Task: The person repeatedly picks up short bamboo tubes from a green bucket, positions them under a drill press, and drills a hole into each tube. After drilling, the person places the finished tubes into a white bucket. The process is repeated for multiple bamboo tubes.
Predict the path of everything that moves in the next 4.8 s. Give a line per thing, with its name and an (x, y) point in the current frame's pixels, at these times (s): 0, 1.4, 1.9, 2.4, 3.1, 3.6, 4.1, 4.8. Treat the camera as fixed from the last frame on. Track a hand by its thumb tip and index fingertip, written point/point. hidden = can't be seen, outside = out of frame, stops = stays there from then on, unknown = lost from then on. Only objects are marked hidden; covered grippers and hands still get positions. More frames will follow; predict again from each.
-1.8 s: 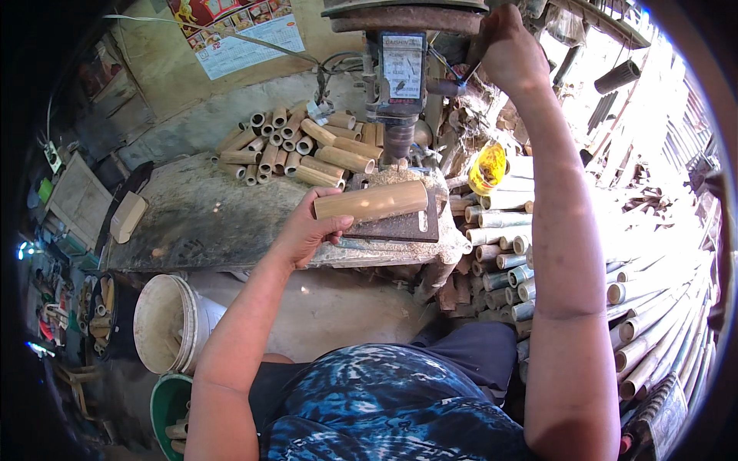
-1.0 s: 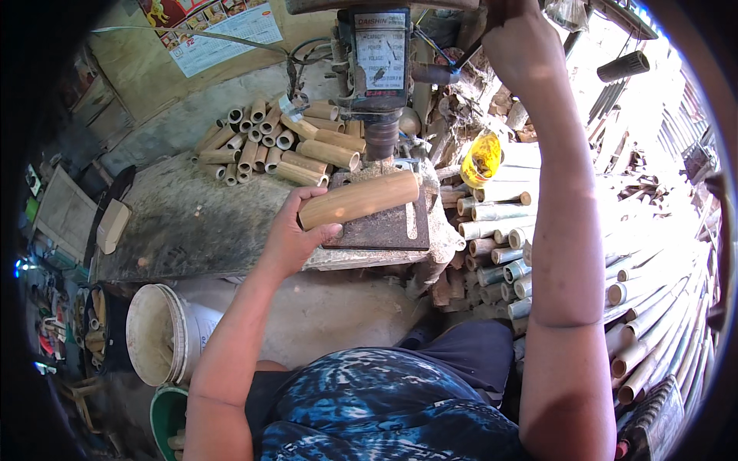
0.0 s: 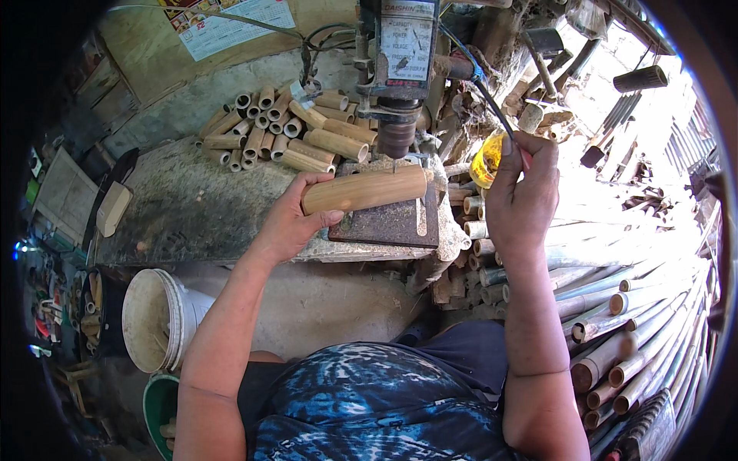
short bamboo tube: (364, 190) (369, 189) (416, 178) (418, 180) (419, 182) (416, 182) (420, 183) (142, 304)
drill press feed lever with red grip: (499, 115) (507, 89) (504, 54) (504, 96) (487, 117) (467, 110) (500, 88) hidden
left hand: (341, 216)/(329, 181) (346, 214)/(334, 180) (395, 202)/(381, 167) (397, 204)/(383, 168) (397, 206)/(382, 169) (397, 205)/(382, 171) (398, 206)/(384, 170) (135, 318)/(128, 314)
right hand: (506, 145)/(515, 139) (544, 115)/(546, 115) (539, 26)/(543, 22) (529, 120)/(530, 112) (495, 168)/(498, 148) (467, 141)/(475, 135) (535, 112)/(529, 102) (519, 51)/(525, 42)

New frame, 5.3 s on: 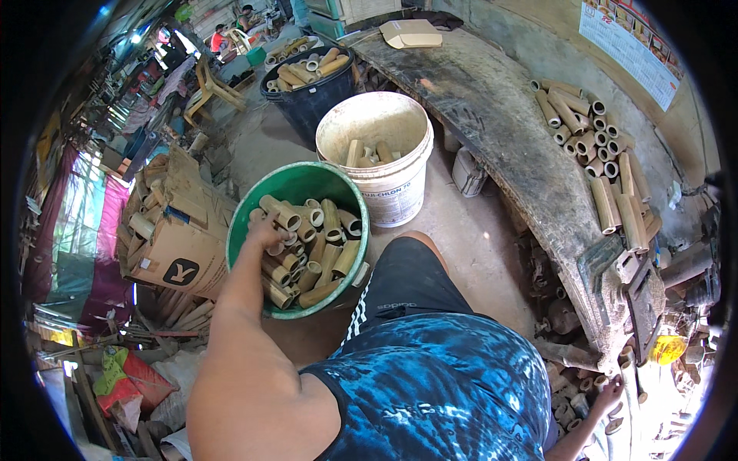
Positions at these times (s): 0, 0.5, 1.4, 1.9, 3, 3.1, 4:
short bamboo tube: (280, 213) (261, 186) (641, 289) stops
left hand: (291, 237)/(276, 211) (254, 189)/(256, 183) (636, 278)/(635, 258) (632, 287)/(640, 259) stops

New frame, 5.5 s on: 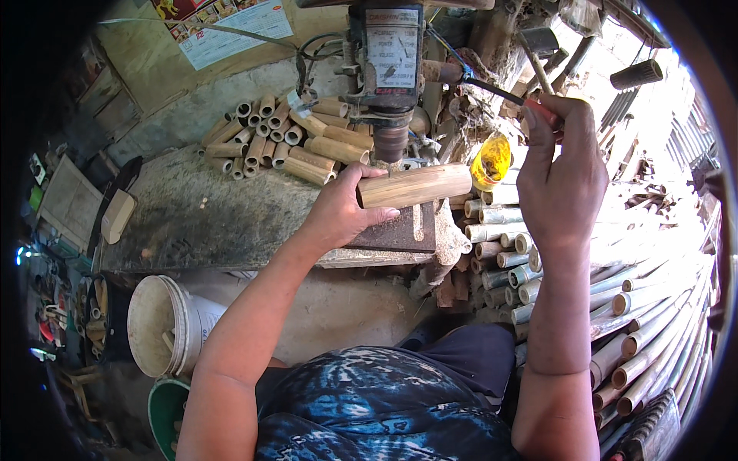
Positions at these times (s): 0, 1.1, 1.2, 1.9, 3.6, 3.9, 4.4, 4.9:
short bamboo tube: hidden hidden hidden hidden hidden (128, 397) (334, 228) (362, 201)
drill press feed lever with red grip: (500, 92) (488, 116) (487, 116) (486, 117) hidden (491, 42) (482, 49) (485, 48)
left hand: (397, 214)/(378, 177) (397, 215)/(377, 178) (397, 215)/(377, 178) (397, 214)/(377, 175) (184, 441)/(187, 439) (110, 410)/(113, 403) (281, 222)/(293, 207) (341, 204)/(329, 195)
right hand: (532, 109)/(542, 109) (509, 167)/(515, 153) (507, 168)/(513, 154) (504, 165)/(516, 161) (528, 19)/(533, 6) (517, 13)/outside (528, 15)/outside (517, 25)/outside

